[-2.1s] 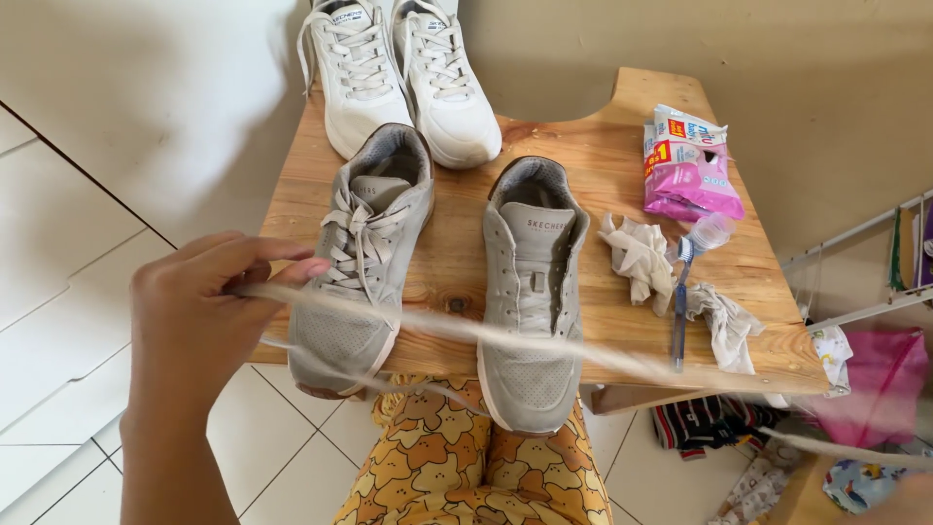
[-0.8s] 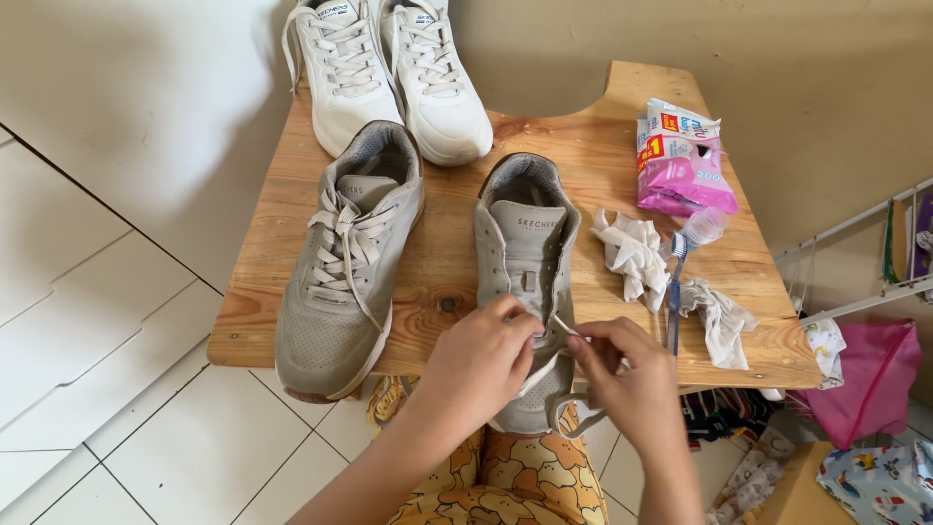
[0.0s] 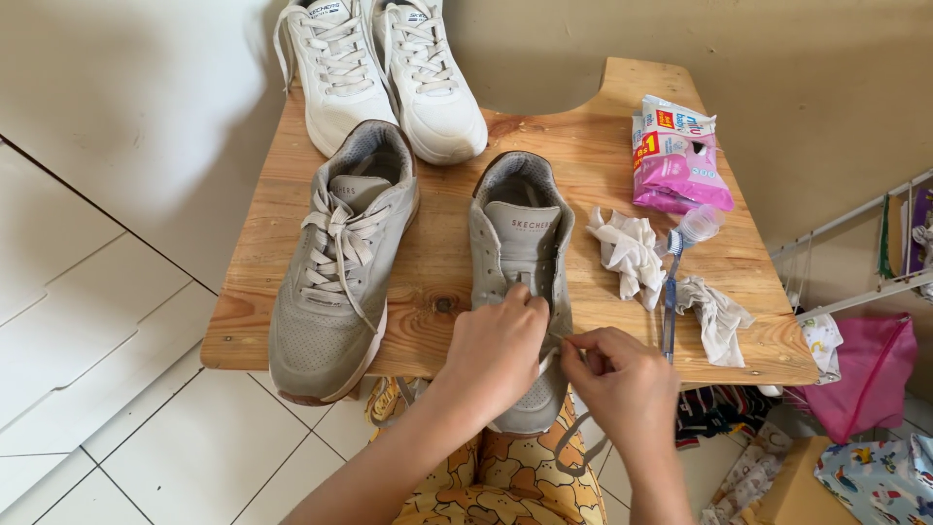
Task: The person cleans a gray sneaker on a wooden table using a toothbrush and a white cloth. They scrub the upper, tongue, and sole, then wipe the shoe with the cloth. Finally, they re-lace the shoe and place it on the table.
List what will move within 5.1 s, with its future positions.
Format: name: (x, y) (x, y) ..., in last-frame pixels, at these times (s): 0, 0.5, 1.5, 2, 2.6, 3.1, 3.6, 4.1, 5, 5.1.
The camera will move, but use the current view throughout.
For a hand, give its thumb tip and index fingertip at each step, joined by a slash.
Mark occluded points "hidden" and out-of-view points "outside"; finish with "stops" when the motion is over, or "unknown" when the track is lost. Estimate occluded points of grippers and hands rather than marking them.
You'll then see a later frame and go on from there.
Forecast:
gray sneaker with open eyelets: (520, 280) (523, 284) (522, 283) (526, 287) (532, 301) stops
beige shoelace: (554, 356) (549, 357) (538, 377) (541, 381) (547, 374) (549, 373) (529, 291) (525, 307) (553, 332) (556, 331)
left hand: (527, 356)/(527, 320) (527, 331)/(538, 321) (545, 341)/(539, 332) (533, 338)/(529, 333) (501, 308)/(504, 300) (536, 325)/(531, 315) (365, 7)/outside (420, 90)/(374, 37) (529, 245)/(528, 247) (529, 235)/(527, 233)
right hand: (569, 349)/(578, 344) (551, 345)/(558, 311) (561, 354)/(562, 322) (561, 368)/(563, 326) (563, 347)/(563, 329) (563, 344)/(563, 322) (570, 338)/(561, 328) (568, 332)/(561, 321) (571, 326)/(563, 317) (572, 324)/(564, 316)

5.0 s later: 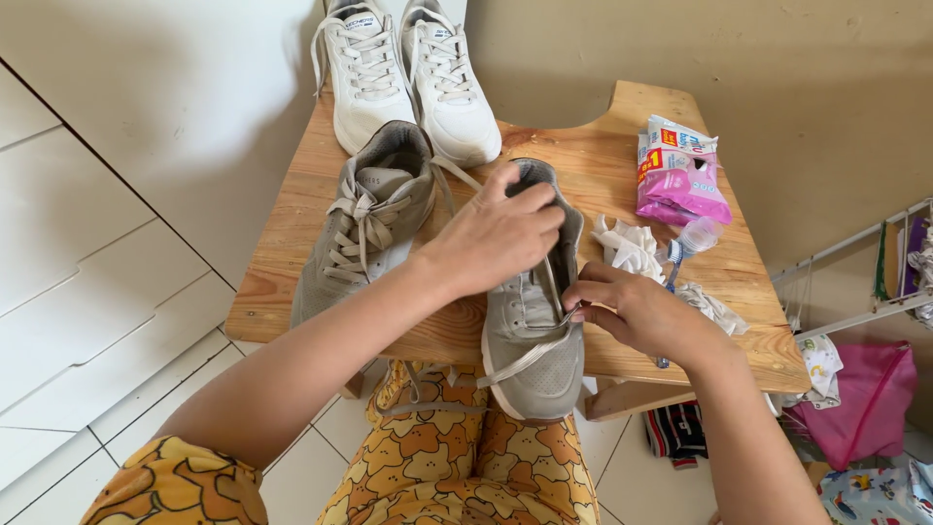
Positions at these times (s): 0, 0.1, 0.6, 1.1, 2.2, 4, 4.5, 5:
beige shoelace: (560, 321) (563, 319) (558, 315) (550, 316) (512, 342) (456, 370) (500, 363) (502, 360)
left hand: (540, 238)/(539, 240) (541, 228)/(539, 227) (516, 171)/(527, 164) (495, 132)/(505, 134) (457, 352)/(466, 367) outside/(39, 11) (491, 330)/(487, 330) (501, 344)/(482, 346)
right hand: (577, 316)/(569, 308) (578, 315)/(570, 307) (575, 321)/(566, 312) (570, 322)/(560, 312) (521, 325)/(532, 304) (521, 351)/(532, 321) (515, 348)/(530, 322) (514, 346)/(530, 324)

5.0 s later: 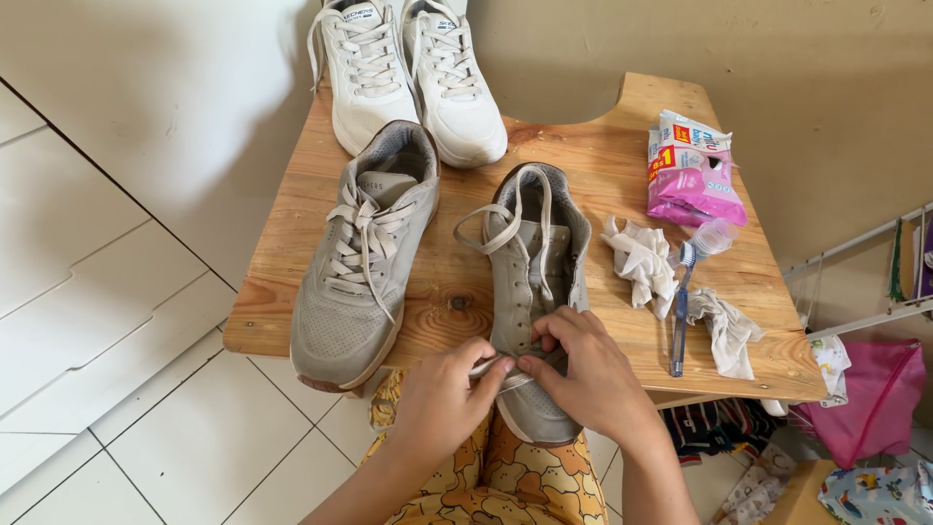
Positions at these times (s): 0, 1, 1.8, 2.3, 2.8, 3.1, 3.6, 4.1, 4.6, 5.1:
beige shoelace: (510, 379) (518, 374) (526, 355) (537, 367) (547, 371) (545, 372) (544, 372) (525, 369) (528, 365) (536, 361)
left hand: (509, 363)/(490, 364) (519, 367)/(506, 363) (521, 366)/(511, 364) (528, 358)/(505, 354) (546, 362)/(532, 351) (533, 356)/(515, 353) (542, 349)/(510, 343) (527, 299)/(472, 226) (521, 311)/(484, 268) (517, 344)/(510, 345)
right hand: (523, 364)/(538, 341) (528, 366)/(538, 342) (545, 368)/(536, 337) (548, 347)/(532, 332) (545, 343)/(536, 337) (544, 344)/(531, 331) (547, 343)/(540, 333) (543, 332)/(538, 312) (534, 336)/(533, 319) (538, 339)/(525, 323)

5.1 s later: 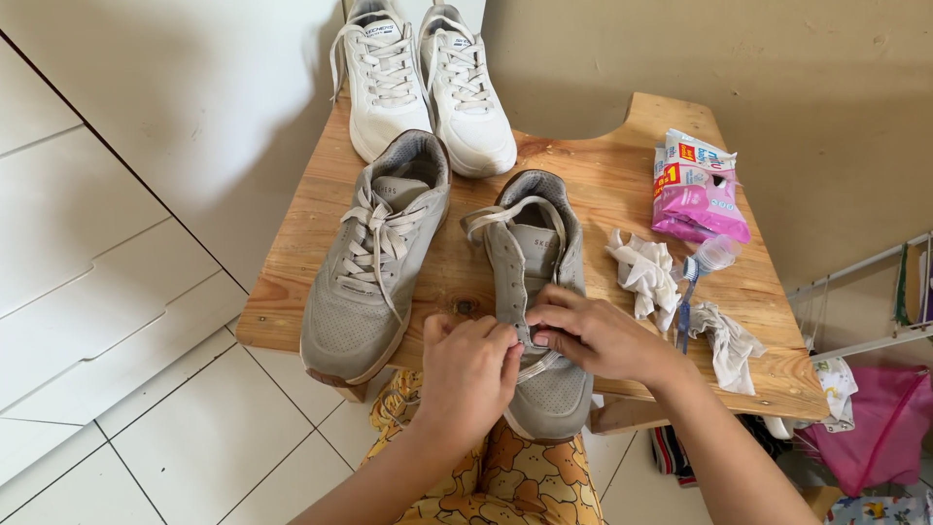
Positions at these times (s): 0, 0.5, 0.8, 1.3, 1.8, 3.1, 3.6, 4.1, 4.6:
gray sneaker with open eyelets: (538, 302) (541, 305) (545, 310) stops
beige shoelace: (536, 365) (533, 372) (513, 376) (554, 332) (557, 342) (578, 313) (586, 313) (597, 319) (582, 314)
left hand: (518, 347)/(511, 348) (518, 330)/(499, 324) (524, 303)/(501, 299) (519, 313)/(507, 303) (526, 312)/(505, 300) (541, 326)/(521, 309) (565, 329)/(557, 299) (572, 349)/(566, 329) (573, 335)/(563, 330)
right hand: (539, 343)/(527, 327) (539, 349)/(537, 331) (542, 350)/(551, 349) (737, 251)/(747, 258) (764, 255)/(773, 229) (718, 206)/(717, 203) (755, 200)/(754, 187) (806, 232)/(801, 235) (647, 332)/(669, 299)

